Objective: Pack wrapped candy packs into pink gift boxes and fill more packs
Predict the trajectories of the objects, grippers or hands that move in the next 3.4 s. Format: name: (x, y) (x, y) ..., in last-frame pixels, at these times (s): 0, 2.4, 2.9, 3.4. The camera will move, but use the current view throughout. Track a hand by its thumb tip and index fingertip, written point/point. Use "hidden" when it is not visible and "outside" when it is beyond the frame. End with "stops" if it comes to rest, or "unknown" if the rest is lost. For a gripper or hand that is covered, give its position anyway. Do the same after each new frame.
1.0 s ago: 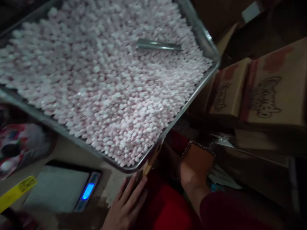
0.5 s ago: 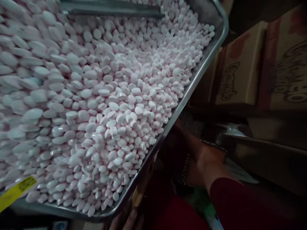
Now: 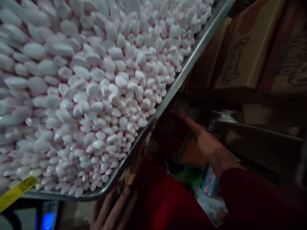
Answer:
open cardboard carton of pink gift boxes: hidden (168, 129) (199, 139) outside
right hand: (172, 109)/(174, 107) (189, 133)/(186, 134) (222, 145)/(216, 148) outside

